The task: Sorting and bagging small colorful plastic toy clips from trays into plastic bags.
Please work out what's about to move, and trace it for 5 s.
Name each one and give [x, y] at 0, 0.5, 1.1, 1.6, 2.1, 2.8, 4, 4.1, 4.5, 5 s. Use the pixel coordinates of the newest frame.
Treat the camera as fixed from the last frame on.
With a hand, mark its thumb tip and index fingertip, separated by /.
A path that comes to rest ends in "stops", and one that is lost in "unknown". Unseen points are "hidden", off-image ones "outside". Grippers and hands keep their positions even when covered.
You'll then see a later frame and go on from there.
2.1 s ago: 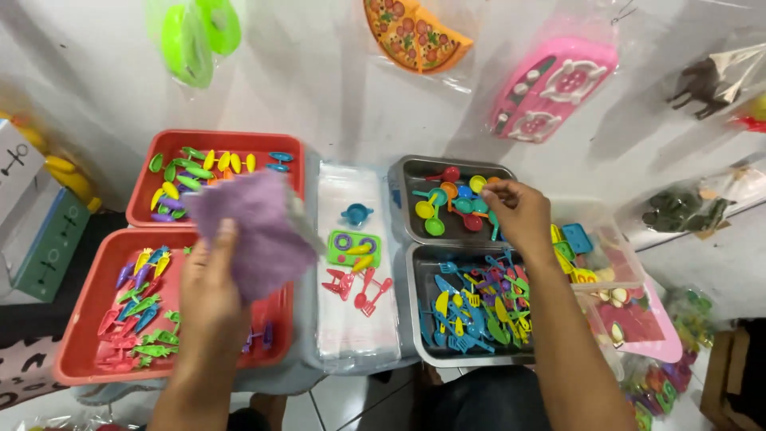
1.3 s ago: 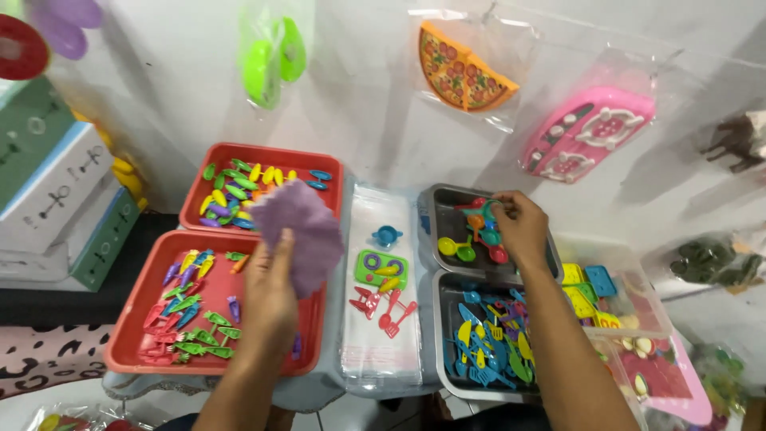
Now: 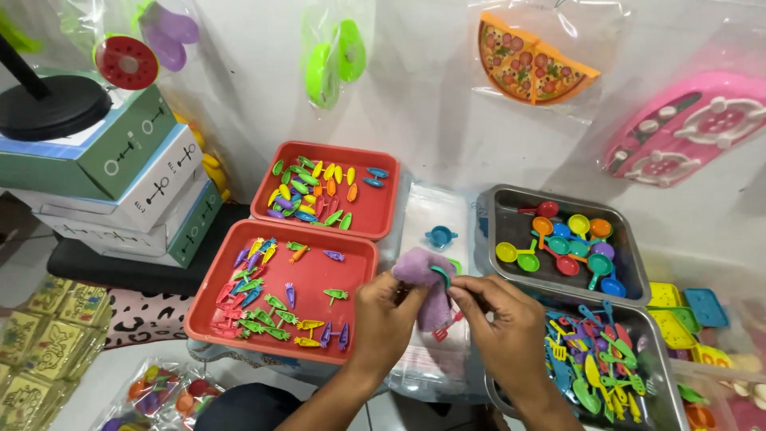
purple cloth: [424, 280] [431, 290] [440, 277] [430, 274] [452, 303] [442, 305] [463, 196] stops
teal toy frying pan: [440, 275] [433, 275] [425, 274] [456, 282] [491, 281] [403, 269] stops
green toy stove: [454, 267] [454, 267] [454, 267] [454, 267] [454, 267] [454, 267] [454, 267] [454, 267] [454, 267] [413, 257]
red toy utensil set: [446, 328] [446, 328] [446, 328] [446, 328] [446, 328] [446, 328] [446, 328] [446, 328] [402, 310] [401, 295]
left hand: [430, 286]/[432, 281] [426, 300]/[417, 303] [415, 283]/[432, 291] [432, 280]/[427, 288] [463, 310]/[454, 312] [415, 322]/[434, 309] unknown
right hand: [451, 296]/[452, 285] [458, 316]/[452, 306] [428, 315]/[430, 294] [441, 297]/[451, 268] [494, 270]/[491, 258] [460, 299]/[474, 243] [533, 200]/[545, 175] [496, 236]/[504, 211] [444, 332]/[432, 318] [422, 292]/[414, 278]

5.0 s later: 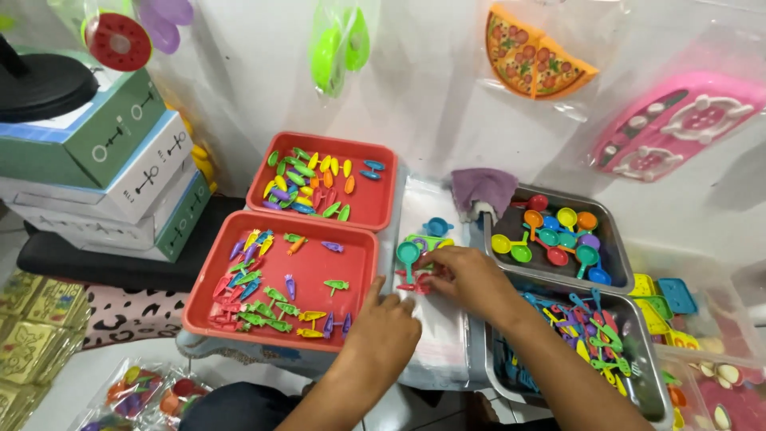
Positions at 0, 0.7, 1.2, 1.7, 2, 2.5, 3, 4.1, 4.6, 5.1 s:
red toy utensil set: [419, 283] [431, 262] stops
clear plastic bag: [433, 287] [422, 317] [425, 305] [438, 299] [412, 262] [363, 319] [422, 282] [430, 307] [441, 298] [446, 311]
left hand: [406, 326]/[404, 326] [384, 308]/[418, 288] [412, 302]/[410, 297] [411, 290]/[410, 282] [343, 261]/[348, 256] [371, 272]/[375, 285] [408, 250]/[416, 240] [438, 298]/[442, 289] [440, 300]/[443, 295] [430, 273]/[441, 275]
right hand: [429, 283]/[420, 269] [439, 315]/[437, 310] [434, 297]/[419, 281] [429, 267]/[425, 259] [450, 249]/[440, 235] [425, 306]/[396, 290] [450, 301]/[451, 297] [458, 289]/[464, 261] [460, 297]/[481, 260] [478, 293]/[486, 241]

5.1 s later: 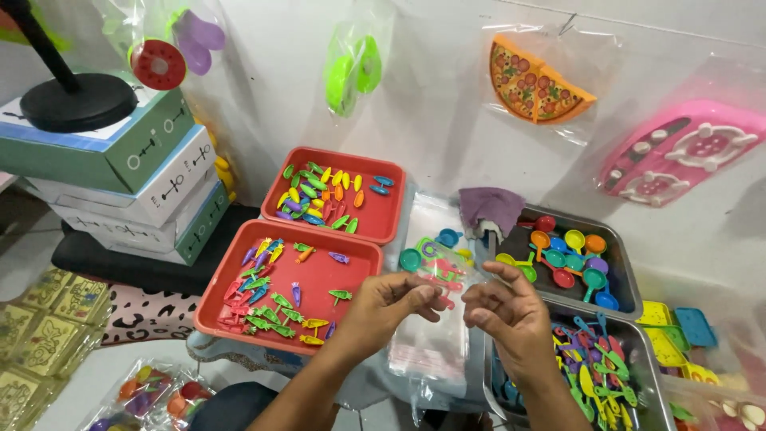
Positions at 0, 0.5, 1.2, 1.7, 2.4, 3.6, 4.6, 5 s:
green toy stove: [438, 255] [438, 255] [438, 255] [428, 242] [419, 249] [422, 358] [486, 288] [480, 302]
clear plastic bag: [438, 329] [465, 332] [406, 319] [416, 318] [402, 313] [402, 324] [416, 380] [408, 385]
left hand: [429, 293]/[440, 296] [471, 341]/[467, 292] [386, 265]/[401, 268] [397, 287]/[407, 285] [388, 277]/[397, 280] [396, 263]/[415, 260] [444, 323]/[454, 315] [441, 317]/[452, 317]
right hand: [476, 315]/[487, 265] [512, 313]/[504, 265] [433, 331]/[435, 283] [428, 250]/[432, 234] [422, 256]/[424, 237] [425, 356]/[418, 344] [501, 297]/[507, 270] [489, 304]/[498, 263]

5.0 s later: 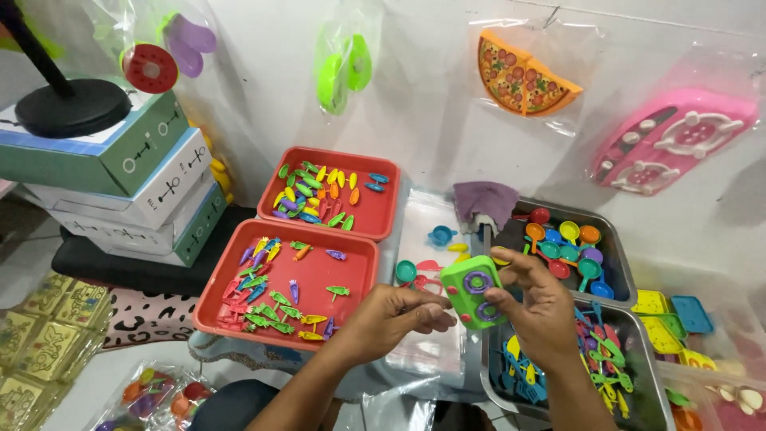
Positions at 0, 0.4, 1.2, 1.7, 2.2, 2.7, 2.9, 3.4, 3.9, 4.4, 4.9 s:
green toy stove: [475, 292] [473, 294] [473, 293] [472, 293] [469, 295] [469, 294] [468, 296] [471, 296] [475, 299] [476, 300] [461, 306]
clear plastic bag: [407, 377] [432, 353] [431, 349] [430, 344] [435, 350] [441, 348] [441, 349] [446, 347] [442, 360] [428, 370] [436, 350]
left hand: [438, 309]/[449, 308] [439, 310]/[451, 318] [442, 317]/[451, 319] [439, 308]/[453, 311] [434, 301]/[449, 311] [436, 313]/[441, 327] [446, 308]/[445, 324] [434, 300]/[448, 310] [449, 341]/[458, 309] [448, 329]/[456, 302] [448, 308]/[453, 290]
right hand: [485, 295]/[494, 254] [482, 299]/[491, 268] [481, 291]/[485, 264] [481, 292]/[485, 267] [474, 288]/[483, 266] [475, 288]/[482, 268] [474, 291]/[480, 270] [475, 290]/[484, 270] [479, 290]/[485, 271] [476, 293]/[482, 273] [450, 316]/[456, 283]

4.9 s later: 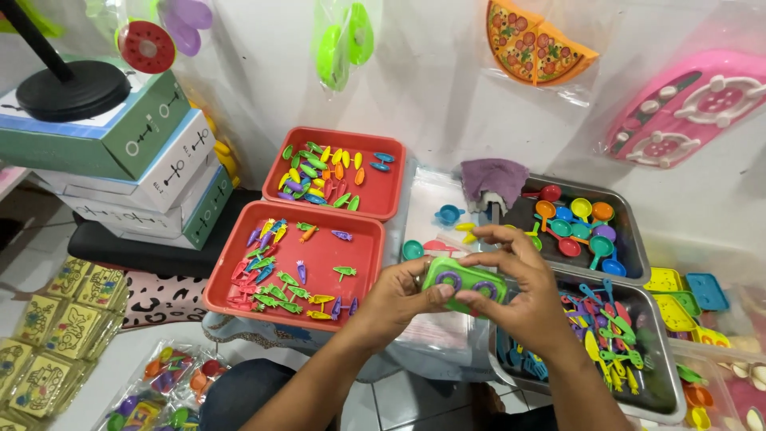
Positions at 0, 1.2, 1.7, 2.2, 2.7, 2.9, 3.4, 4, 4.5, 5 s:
green toy stove: [464, 285] [435, 305] [410, 325] [402, 289] [400, 279] [401, 284] [394, 277] [414, 322] [421, 300] hidden
red toy utensil set: [439, 249] [439, 249] [439, 249] [439, 249] [438, 252] [433, 249] [463, 232] [459, 278] [454, 267] [559, 312]
clear plastic bag: [440, 329] [435, 310] [416, 272] [417, 250] [412, 236] [413, 233] [402, 221] [430, 254] [427, 255] [462, 288]
left hand: [452, 287]/[457, 269] [436, 274]/[446, 261] [391, 239]/[400, 218] [399, 230]/[409, 210] [403, 229]/[412, 215] [395, 224]/[404, 210] [382, 217]/[394, 208] [415, 238]/[433, 231] [438, 267]/[444, 253] [445, 302]/[468, 306]
right hand: [453, 295]/[460, 262] [471, 283]/[470, 272] [427, 328]/[422, 318] [487, 231]/[468, 230] [449, 274]/[452, 268] [451, 275]/[455, 269] [489, 236]/[488, 227] [507, 268]/[528, 244] [474, 258]/[474, 223] [567, 303]/[579, 286]

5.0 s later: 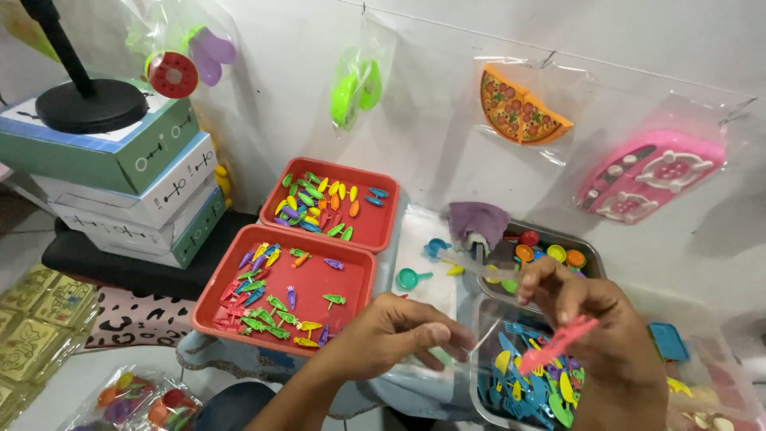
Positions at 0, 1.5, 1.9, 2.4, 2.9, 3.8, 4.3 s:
green toy stove: hidden [409, 383] [410, 386] [410, 384] [406, 385] [419, 370] [426, 346]
red toy utensil set: [558, 344] [499, 277] [489, 286] [475, 295] [465, 302] [455, 288] [448, 297]
clear plastic bag: [461, 323] [420, 341] [422, 345] [421, 343] [421, 342] [435, 314] [448, 289]
left hand: [445, 336]/[465, 341] [447, 326]/[453, 312] [446, 322]/[452, 310] [447, 322]/[451, 308] [444, 325]/[446, 318] [444, 339]/[446, 292] [444, 333]/[443, 324]
right hand: [556, 342]/[566, 327] [505, 277]/[515, 271] [494, 289]/[498, 283] [481, 295]/[483, 285] [474, 301]/[475, 270] [462, 287]/[463, 273] [464, 295]/[459, 266]

